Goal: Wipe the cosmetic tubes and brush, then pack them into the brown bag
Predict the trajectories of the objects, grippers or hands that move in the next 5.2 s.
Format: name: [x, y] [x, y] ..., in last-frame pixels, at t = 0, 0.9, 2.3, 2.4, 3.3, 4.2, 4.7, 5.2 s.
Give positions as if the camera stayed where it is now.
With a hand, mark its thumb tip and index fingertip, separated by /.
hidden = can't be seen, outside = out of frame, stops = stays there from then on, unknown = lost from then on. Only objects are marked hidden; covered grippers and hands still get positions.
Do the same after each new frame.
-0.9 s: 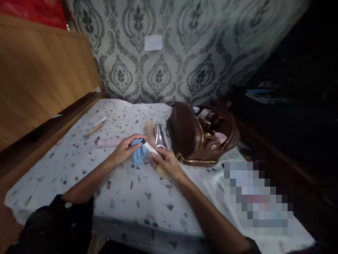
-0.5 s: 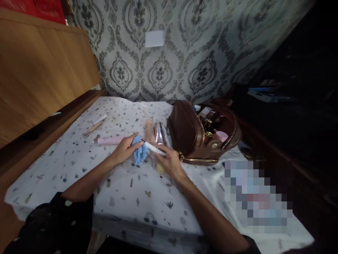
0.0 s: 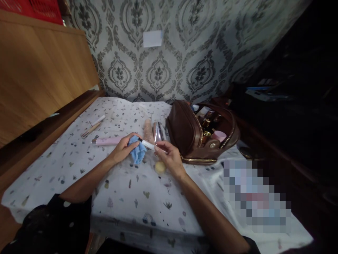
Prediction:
blue cloth: [137, 151] [136, 153] [135, 153] [136, 153] [143, 153] [149, 154] [146, 158] [152, 155]
white tube with black cap: [149, 145] [150, 145] [149, 145] [149, 145] [153, 150] [152, 137] [155, 147] [156, 150]
left hand: [140, 141]/[142, 140] [140, 141]/[141, 143] [140, 140]/[139, 139] [140, 140]/[140, 138] [145, 133]/[147, 135] [153, 135]/[152, 140] [155, 145]/[152, 151] [159, 150]/[159, 148]
right hand: [154, 147]/[155, 146] [154, 148]/[156, 145] [155, 145]/[158, 157] [155, 146]/[158, 159] [158, 148]/[156, 163] [153, 151]/[151, 152] [159, 144]/[157, 144] [156, 148]/[155, 146]

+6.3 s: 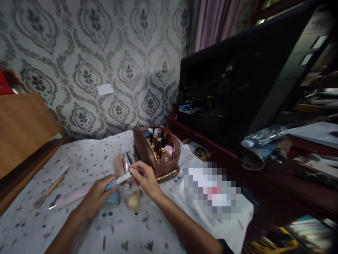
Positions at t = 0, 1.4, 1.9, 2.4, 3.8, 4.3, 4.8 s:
blue cloth: [112, 191] [144, 165] [144, 166] [144, 166] [106, 194] [79, 206] [135, 200]
white tube with black cap: [123, 179] [157, 136] hidden hidden hidden hidden hidden
left hand: [120, 184]/[121, 185] [142, 162]/[153, 153] [142, 164]/[153, 153] [142, 164]/[153, 152] [109, 182]/[109, 181] [80, 191]/[83, 189] [136, 200]/[140, 196]
right hand: [129, 169]/[131, 171] [162, 130]/[157, 130] [145, 130]/[141, 129] [144, 133]/[139, 132] [125, 192]/[123, 187] [131, 209]/[128, 187] [134, 207]/[131, 193]

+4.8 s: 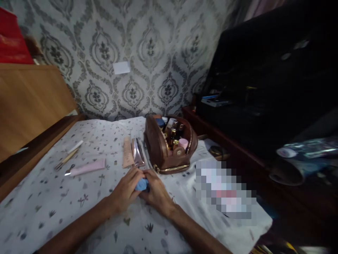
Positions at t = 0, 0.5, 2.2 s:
blue cloth: [142, 185] [132, 180] [164, 155]
small jar with yellow lid: [141, 182] [142, 180] [207, 155]
left hand: [143, 185]/[147, 183] [136, 169]/[136, 167] [162, 155]/[175, 153]
right hand: [140, 190]/[137, 177] [137, 189]/[137, 174] [203, 159]/[206, 147]

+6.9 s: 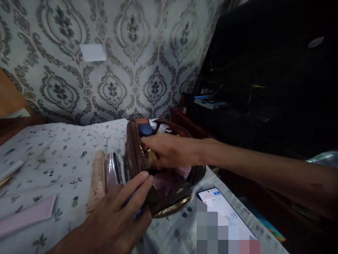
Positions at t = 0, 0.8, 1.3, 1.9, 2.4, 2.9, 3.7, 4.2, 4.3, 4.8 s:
blue cloth: [135, 205] [131, 199] [132, 202] [117, 222] outside outside [25, 192] [63, 174] [64, 178] [73, 204]
slim white cosmetic stick: [11, 170] [11, 170] [11, 170] [11, 170] [11, 170] [11, 170] [56, 162] [71, 162] [74, 162] [92, 162]
wooden-handled makeup brush: [5, 181] [5, 181] [5, 181] [5, 181] [5, 181] [14, 181] [36, 180] [64, 178] [73, 182] [73, 182]
left hand: [142, 212]/[144, 210] [143, 211]/[143, 212] [138, 210]/[142, 211] [103, 225]/[136, 213] [37, 247]/[65, 221] outside [43, 176]/[42, 172] [64, 158]/[64, 161] [67, 160]/[65, 162] [80, 184]/[83, 180]

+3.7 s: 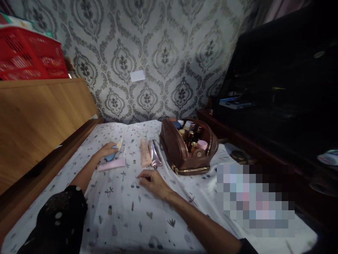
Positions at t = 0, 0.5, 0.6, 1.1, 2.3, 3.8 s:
blue cloth: [111, 155] [126, 149] [126, 152] [140, 160] [144, 163] [140, 171]
slim white cosmetic stick: [119, 145] [129, 144] [131, 144] [143, 143] [150, 171] [146, 171]
wooden-handled makeup brush: [117, 149] [133, 147] [138, 150] stops
left hand: [118, 149]/[116, 147] [127, 140]/[126, 143] [128, 142]/[126, 144] [143, 150]/[142, 150] [147, 161]/[148, 151] [147, 164]/[147, 172]
right hand: [140, 180]/[136, 180] [138, 176]/[138, 178] [138, 176]/[138, 178] [148, 161]/[145, 156] [147, 166]/[145, 170] [148, 163]/[150, 165]

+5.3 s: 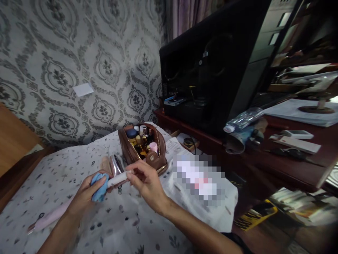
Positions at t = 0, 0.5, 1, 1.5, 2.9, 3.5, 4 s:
blue cloth: [99, 187] [130, 161] [126, 164] [127, 162] [82, 181] [97, 180] [95, 187]
slim white cosmetic stick: [118, 179] [159, 154] [152, 142] [143, 158] hidden hidden hidden
left hand: [109, 175]/[110, 178] [131, 159]/[137, 151] [129, 162]/[136, 153] [129, 162]/[136, 152] [85, 175]/[89, 169] [100, 179]/[102, 176] [95, 189]/[102, 178]
right hand: [126, 174]/[126, 172] [170, 149]/[169, 149] [156, 137]/[155, 138] [143, 155]/[142, 160] [142, 157]/[143, 163] [107, 196]/[103, 201] [101, 190]/[104, 186]

